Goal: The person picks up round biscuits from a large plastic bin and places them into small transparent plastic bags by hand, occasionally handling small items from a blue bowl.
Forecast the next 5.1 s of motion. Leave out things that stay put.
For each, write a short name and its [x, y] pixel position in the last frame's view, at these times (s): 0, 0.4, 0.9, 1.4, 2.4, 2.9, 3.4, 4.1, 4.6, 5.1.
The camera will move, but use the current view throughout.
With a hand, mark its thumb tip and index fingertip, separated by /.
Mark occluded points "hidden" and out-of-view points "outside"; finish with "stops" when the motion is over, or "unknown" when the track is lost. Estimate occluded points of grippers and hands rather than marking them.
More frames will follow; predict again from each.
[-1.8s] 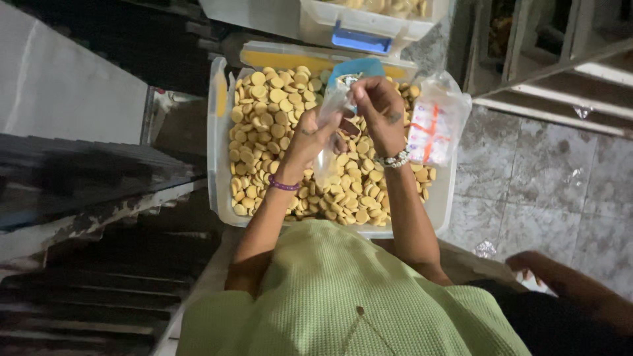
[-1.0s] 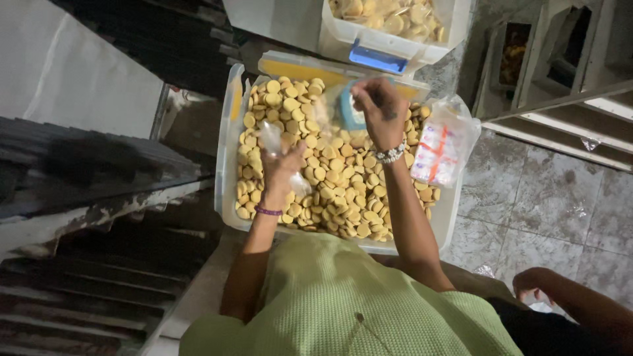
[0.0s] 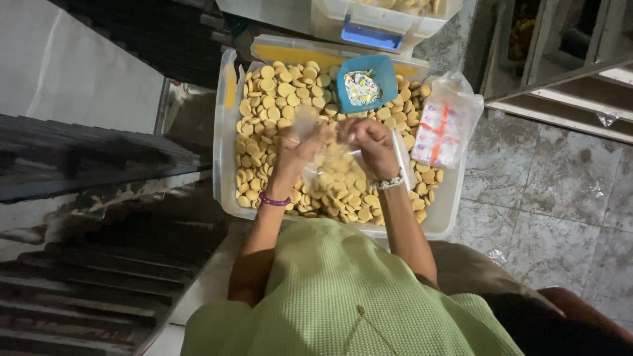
folded bundle of clear plastic bags: [305, 127] [326, 142] [300, 139] [307, 134] [304, 126] [307, 126] [316, 129] [317, 131] [319, 131] [326, 131]
small clear plastic bag: [334, 166] [332, 165] [312, 157] [318, 153] [316, 148] [320, 148] [325, 148] [324, 152] [325, 154] [329, 152]
handful of round biscuits: hidden hidden hidden hidden hidden hidden [361, 163] [371, 163] [382, 153] [364, 150]
left hand: [326, 132]/[327, 136] [325, 152]/[320, 142] [302, 152]/[299, 141] [307, 146]/[305, 138] [308, 141]/[301, 139] [313, 136]/[309, 131] [317, 142]/[314, 132] [317, 145]/[316, 136] [319, 138]/[318, 136] [328, 146]/[326, 135]
right hand: [353, 132]/[348, 138] [340, 168]/[345, 163] [368, 85]/[370, 84] [367, 90]/[370, 87] [305, 165]/[306, 152] [331, 158]/[331, 151] [367, 150]/[355, 142] [373, 154]/[368, 145] [387, 142]/[383, 130] [366, 142]/[360, 135]

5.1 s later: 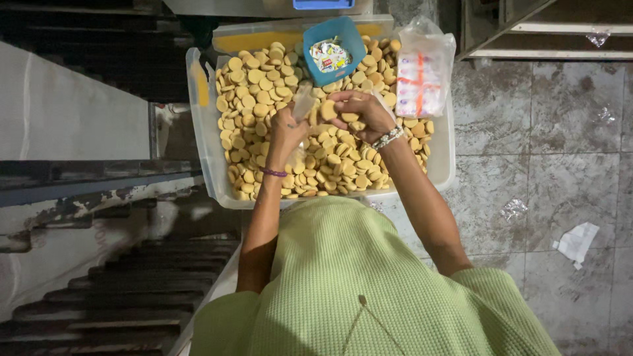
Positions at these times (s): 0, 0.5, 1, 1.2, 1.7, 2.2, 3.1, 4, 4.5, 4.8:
folded bundle of clear plastic bags: [302, 105] [305, 107] [315, 109] [313, 111] [310, 111] [316, 112] [307, 113] [306, 114] [309, 113] [313, 115]
small clear plastic bag: [311, 127] [313, 130] [318, 134] [317, 136] [316, 136] [317, 136] [313, 138] [312, 137] [314, 139] [320, 141]
handful of round biscuits: [342, 115] [349, 112] [342, 105] [356, 114] [352, 111] hidden hidden hidden hidden hidden
left hand: [307, 120]/[303, 109] [314, 124]/[311, 118] [321, 131]/[314, 129] [320, 131]/[311, 131] [318, 129]/[315, 123] [320, 130]/[317, 116] [313, 131]/[308, 114] [312, 130]/[305, 118] [321, 130]/[311, 120] [314, 123]/[312, 115]
right hand: [342, 106]/[335, 100] [339, 98]/[335, 105] [330, 97]/[333, 103] [358, 81]/[338, 98] [361, 123]/[338, 100] [350, 130]/[332, 109] [340, 145]/[339, 135] [360, 103]/[353, 102] [337, 121]/[328, 113] [338, 134]/[326, 129]

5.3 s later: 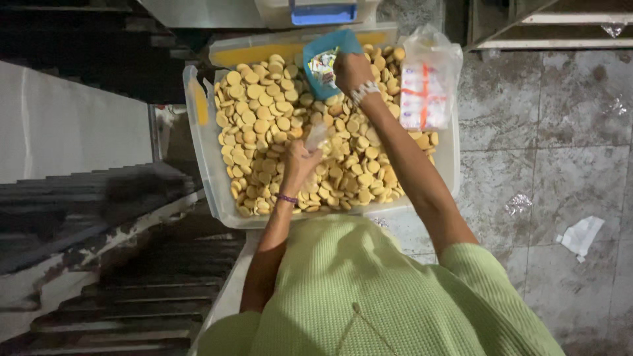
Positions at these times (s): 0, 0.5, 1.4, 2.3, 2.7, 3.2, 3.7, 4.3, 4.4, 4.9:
folded bundle of clear plastic bags: [315, 138] [311, 137] [299, 132] [304, 82] [307, 50] [319, 128] [327, 145] [310, 122] [298, 122] [299, 122]
small clear plastic bag: [321, 161] [321, 157] [314, 151] outside hidden hidden hidden hidden hidden hidden
small clear plastic bag: hidden hidden hidden hidden hidden [333, 106] [349, 124] [337, 164] [338, 158] [336, 154]
left hand: [319, 151]/[307, 159] [315, 148]/[310, 150] [307, 145]/[309, 137] outside [321, 24]/[331, 16] [333, 129]/[331, 110] [339, 156]/[334, 145] [337, 138]/[334, 131] [329, 136]/[324, 131] [326, 126]/[328, 124]
right hand: [337, 72]/[337, 70] [327, 77]/[329, 71] [329, 146]/[333, 141] unknown

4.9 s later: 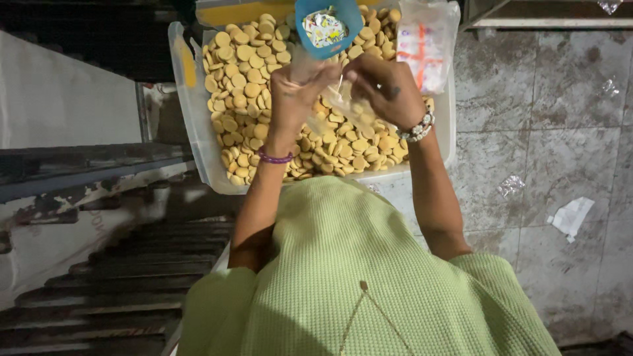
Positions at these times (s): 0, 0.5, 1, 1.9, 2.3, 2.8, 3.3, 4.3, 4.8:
folded bundle of clear plastic bags: [304, 69] [326, 87] [314, 98] [297, 99] [303, 102] [304, 100] [306, 103] [301, 110] [310, 109]
small clear plastic bag: [342, 107] [344, 101] [332, 112] [308, 112] [311, 120] [312, 121] [313, 125] [310, 132] [313, 135]
handful of round biscuits: hidden hidden hidden [354, 109] [342, 102] [343, 99] [341, 107] [343, 114] [344, 123]
left hand: [333, 73]/[334, 73] [333, 89]/[333, 83] [310, 101]/[310, 98] [287, 105]/[290, 94] [306, 111]/[303, 99] [310, 116]/[306, 107] [317, 119]/[310, 106] [309, 125]/[308, 113] [315, 126]/[312, 115]
right hand: [350, 79]/[352, 79] [359, 102]/[366, 104] [341, 150]/[342, 126] [362, 103]/[346, 95] [336, 97]/[328, 88] [338, 96]/[330, 83] [337, 102]/[328, 95] [355, 96]/[335, 95] [344, 109]/[332, 105]

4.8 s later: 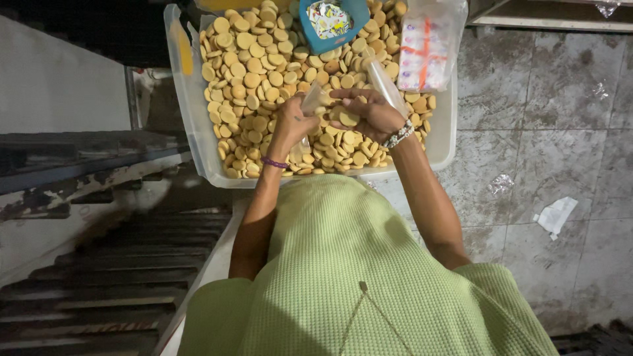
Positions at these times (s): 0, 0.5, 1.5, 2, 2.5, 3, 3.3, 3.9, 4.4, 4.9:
handful of round biscuits: [346, 115] [327, 104] hidden hidden hidden hidden hidden hidden hidden hidden
left hand: [315, 117]/[313, 105] [326, 117]/[319, 100] [312, 113]/[304, 101] [309, 112]/[305, 98] [309, 111]/[306, 100] [306, 111]/[301, 101] [306, 111]/[300, 101] [313, 114]/[307, 105] [307, 108]/[303, 99] [304, 104]/[306, 94]
right hand: [347, 101]/[334, 95] [353, 104]/[341, 96] [352, 112]/[350, 100] [345, 117]/[347, 110] [347, 120]/[349, 109] [332, 123]/[331, 112] [340, 115]/[337, 108] [329, 100]/[325, 92] [328, 115]/[327, 113] [329, 109]/[315, 104]

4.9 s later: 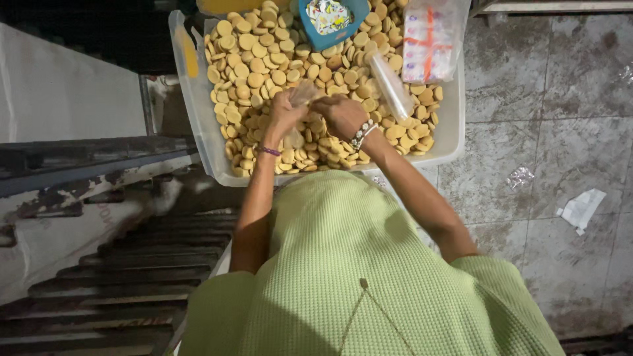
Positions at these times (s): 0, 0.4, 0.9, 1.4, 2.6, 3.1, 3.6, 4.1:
folded bundle of clear plastic bags: [302, 95] [312, 96] [310, 88] [309, 81] [308, 82] [303, 53] [299, 16] outside
small clear plastic bag: [309, 122] [322, 89] [319, 118] [317, 103] [315, 107] [313, 87] outside hidden
left hand: [304, 106]/[305, 96] [306, 94]/[317, 96] [306, 133]/[310, 126] [305, 88]/[297, 90] [313, 95]/[309, 95] [319, 70]/[318, 56] outside outside
right hand: [327, 109]/[313, 105] [343, 96]/[339, 96] [339, 128]/[335, 124] [328, 88]/[327, 89] [332, 38]/[336, 31] [334, 78]/[327, 71] outside outside

